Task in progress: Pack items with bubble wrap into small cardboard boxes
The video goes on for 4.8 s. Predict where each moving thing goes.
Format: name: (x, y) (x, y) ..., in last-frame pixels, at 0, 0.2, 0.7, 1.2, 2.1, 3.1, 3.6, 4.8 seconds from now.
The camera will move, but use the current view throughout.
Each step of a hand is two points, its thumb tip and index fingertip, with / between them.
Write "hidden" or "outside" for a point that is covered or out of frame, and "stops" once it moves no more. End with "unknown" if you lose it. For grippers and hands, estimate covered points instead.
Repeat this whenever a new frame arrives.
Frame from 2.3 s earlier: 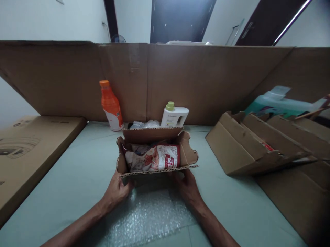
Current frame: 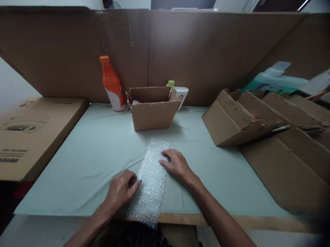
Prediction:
bubble wrap sheet: (150, 183) (151, 186) (145, 193) (148, 187) (153, 176) (153, 176) (153, 165) (155, 163)
left hand: (137, 180)/(136, 182) (134, 195)/(133, 185) (125, 199)/(133, 185) (136, 193)/(142, 180) (143, 217)/(151, 198) (142, 232)/(153, 196) (144, 186)/(147, 189) (144, 185)/(153, 173)
right hand: (163, 159)/(162, 156) (162, 160)/(161, 162) (158, 159)/(157, 161) (164, 149)/(164, 146) (177, 228)/(159, 214) (163, 204)/(158, 208) (175, 201)/(171, 190) (160, 181)/(157, 183)

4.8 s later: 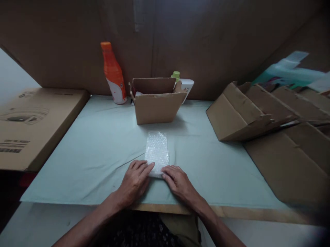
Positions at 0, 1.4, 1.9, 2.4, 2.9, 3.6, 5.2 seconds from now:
small cardboard box with red snack bag: (156, 102) (156, 102) (156, 102) (160, 100) (160, 131) (159, 120) (279, 189)
bubble wrap sheet: (157, 155) (149, 174) (155, 180) (167, 173) (163, 152) (156, 119) hidden
left hand: (146, 177)/(155, 165) (151, 178)/(154, 172) (158, 187)/(158, 182) (150, 102)/(151, 94) (137, 143)/(146, 144) (133, 135)/(130, 116) (235, 176)/(223, 153)
right hand: (162, 173)/(158, 174) (156, 176)/(152, 171) (158, 184)/(156, 174) (172, 169)/(171, 169) unknown

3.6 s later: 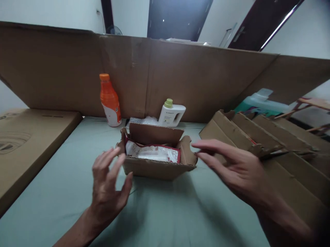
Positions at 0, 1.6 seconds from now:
small cardboard box with red snack bag: (156, 155) (290, 232)
left hand: (127, 172)/(125, 153) (241, 216)/(223, 183)
right hand: (195, 154)/(188, 148) outside

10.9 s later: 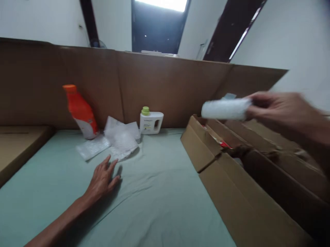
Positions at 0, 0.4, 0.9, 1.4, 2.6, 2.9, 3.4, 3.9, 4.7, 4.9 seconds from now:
small cardboard box with red snack bag: (263, 199) (263, 199) (263, 199) (263, 199) (146, 192) (143, 168) (146, 167) (140, 168) (130, 179) (119, 192)
bubble wrap sheet: (226, 109) (118, 119) stops
bubble wrap sheet: (124, 143) (124, 143) (124, 143) (124, 143) (124, 143) (124, 143) hidden hidden (89, 237) (90, 243)
left hand: (116, 175)/(115, 161) (112, 197)/(117, 180) (99, 221)/(106, 203) outside (111, 220)/(114, 200) (106, 202)/(109, 183) unknown
right hand: (234, 108)/(228, 111) (133, 121)/(129, 116) (151, 212)/(145, 199) outside/(286, 214) (169, 218)/(168, 207) (160, 190)/(161, 181) (161, 189)/(162, 182) (161, 189)/(161, 178) (158, 192)/(160, 179) (159, 210)/(159, 192)

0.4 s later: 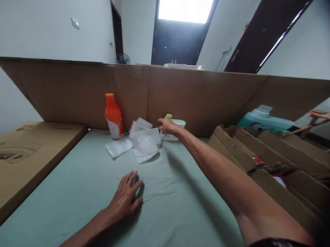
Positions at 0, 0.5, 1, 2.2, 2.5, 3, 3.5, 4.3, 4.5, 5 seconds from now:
small cardboard box with red snack bag: (289, 199) (289, 199) (289, 199) (173, 196) (170, 172) (171, 173) (168, 172) (164, 179) (164, 188) (164, 188)
bubble wrap sheet: (146, 146) (146, 146) (146, 146) (146, 146) (146, 146) hidden hidden (122, 226) (123, 231) (122, 240)
left hand: (135, 196)/(140, 181) (125, 215)/(131, 199) outside (139, 216)/(140, 198) (133, 199)/(135, 181) unknown
right hand: (160, 127)/(155, 122) (174, 219)/(167, 204) outside (195, 229)/(193, 219) (184, 199)/(183, 190) (185, 198)/(185, 192) (185, 198)/(184, 187) (183, 200)/(183, 187) (186, 218)/(184, 200) (143, 227)/(137, 216)

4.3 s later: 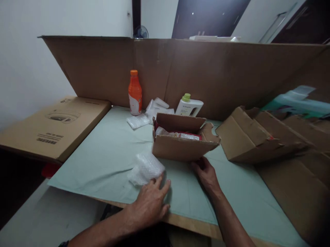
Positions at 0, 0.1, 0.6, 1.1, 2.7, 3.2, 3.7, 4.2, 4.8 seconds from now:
bubble wrap sheet: (146, 169) (147, 172) (147, 176) (178, 182) (178, 182) (178, 182) (178, 182) (178, 182) (179, 184)
left hand: (162, 204)/(169, 181) (162, 209)/(169, 190) (154, 209)/(160, 199) (142, 183)/(146, 178) unknown
right hand: (193, 163)/(195, 156) (194, 173)/(194, 163) (161, 172)/(157, 166) (224, 209)/(221, 201) (217, 189)/(212, 184) (209, 191)/(204, 185) (195, 161)/(199, 150) (197, 160)/(199, 150) (204, 192)/(206, 196)

